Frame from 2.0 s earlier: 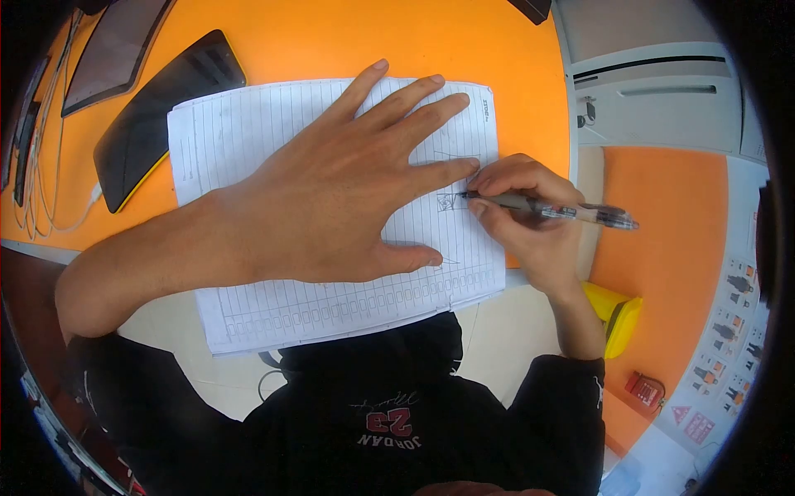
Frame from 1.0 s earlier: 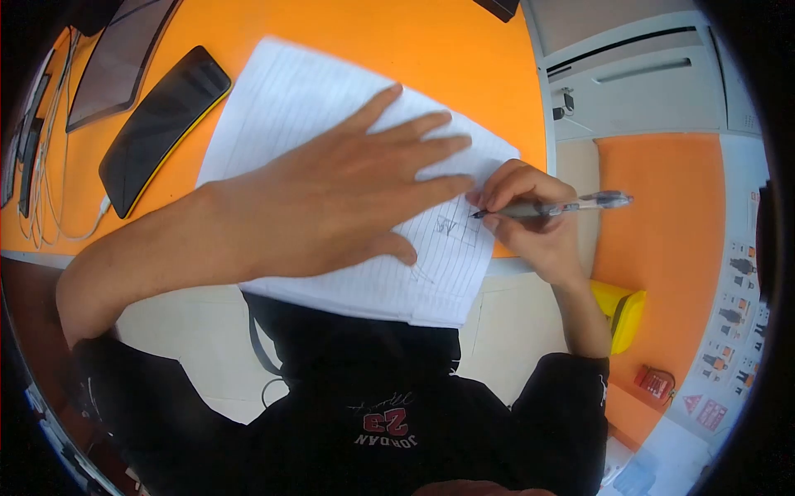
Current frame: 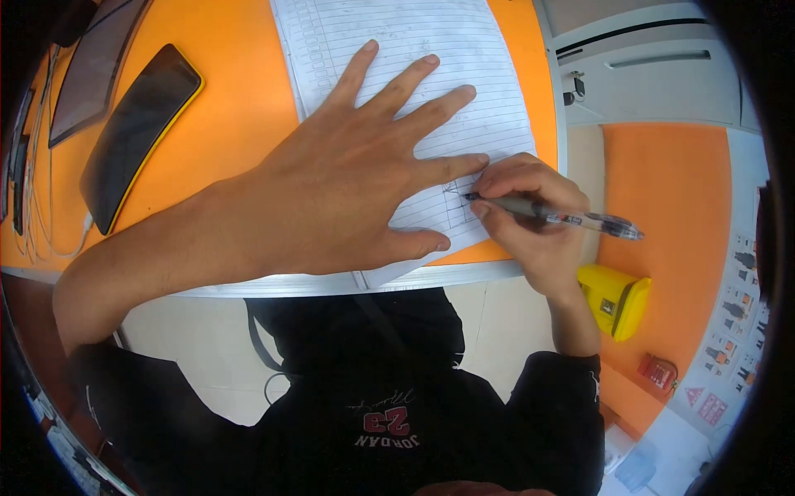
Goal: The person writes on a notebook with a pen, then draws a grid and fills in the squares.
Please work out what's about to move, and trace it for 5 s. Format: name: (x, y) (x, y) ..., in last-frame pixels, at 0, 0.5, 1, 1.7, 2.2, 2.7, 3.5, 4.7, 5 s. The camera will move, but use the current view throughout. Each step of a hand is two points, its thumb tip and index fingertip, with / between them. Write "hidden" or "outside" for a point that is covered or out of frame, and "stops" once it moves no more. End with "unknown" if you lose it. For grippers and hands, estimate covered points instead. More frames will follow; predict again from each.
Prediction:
clear pen with gray grip: (554, 215) (551, 216) (552, 222) (550, 221) (543, 224) (550, 211) (546, 212) (555, 198) (546, 201)
left hand: (422, 234)/(470, 171) (424, 233)/(467, 170) (424, 233)/(469, 168) (424, 232)/(470, 167) (436, 232)/(468, 165) (432, 230)/(465, 164) (437, 229)/(465, 151) (433, 224)/(463, 149) unknown
right hand: (477, 214)/(481, 198) (473, 213)/(478, 197) (473, 222)/(479, 209) (469, 222)/(476, 209) (462, 224)/(469, 208) (473, 219)/(476, 203) (463, 215)/(467, 199) (472, 203)/(476, 186) (463, 204)/(465, 188)

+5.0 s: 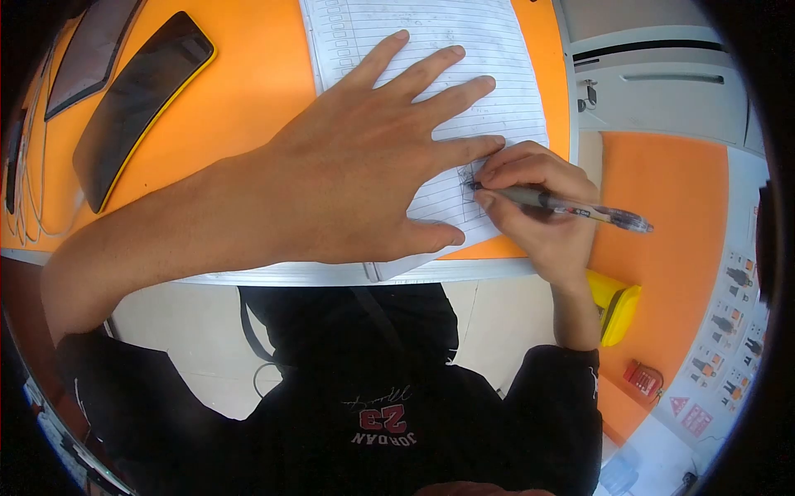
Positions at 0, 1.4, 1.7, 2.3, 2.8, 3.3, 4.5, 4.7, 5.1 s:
right hand: (480, 203)/(485, 187) (483, 206)/(492, 194) (484, 208)/(492, 194) (480, 215)/(489, 203) (478, 218)/(486, 204) (475, 214)/(482, 199) (480, 207)/(489, 195) stops

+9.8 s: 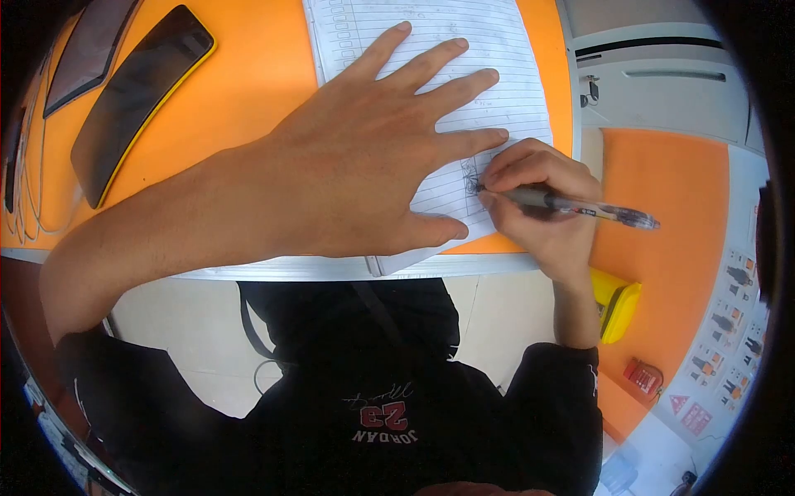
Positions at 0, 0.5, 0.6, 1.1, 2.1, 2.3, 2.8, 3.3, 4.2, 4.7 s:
white lined notebook: (427, 100) (427, 100) (427, 100) (427, 100) (427, 100) (427, 100) (427, 100) (427, 100) (435, 95) (445, 90)
clear pen with gray grip: (568, 205) (567, 203) (567, 203) (569, 202) (567, 203) (567, 204) (568, 203) (568, 202) (581, 233) (595, 236)
right hand: (483, 203)/(490, 189) (483, 199)/(490, 186) (484, 199)/(490, 186) (484, 198)/(490, 185) (482, 200)/(489, 187) (483, 200)/(490, 186) (482, 201)/(489, 187) (483, 202)/(490, 186) (510, 217)/(520, 204) (532, 210)/(551, 198)

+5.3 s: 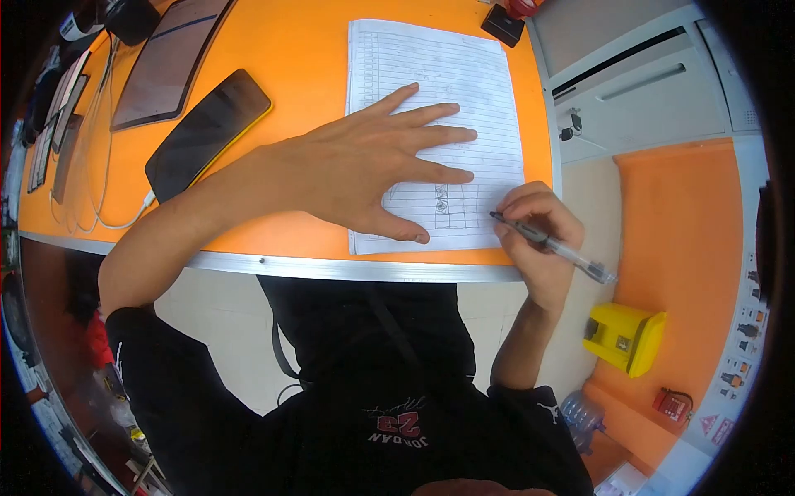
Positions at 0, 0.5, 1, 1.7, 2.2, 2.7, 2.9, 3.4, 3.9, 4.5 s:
white lined notebook: (435, 136) (427, 137) (418, 137) stops
clear pen with gray grip: (553, 246) (548, 254) (520, 220) (513, 222) (511, 220) (509, 220) (509, 219) (503, 221) (502, 221) (509, 217)
right hand: (498, 231)/(507, 218) (490, 246)/(500, 233) (453, 239)/(451, 224) (449, 242)/(448, 229) (446, 233)/(444, 220) (444, 231)/(443, 217) (444, 231)/(443, 217) (438, 232)/(437, 218) (436, 235)/(437, 218) (444, 231)/(444, 216)

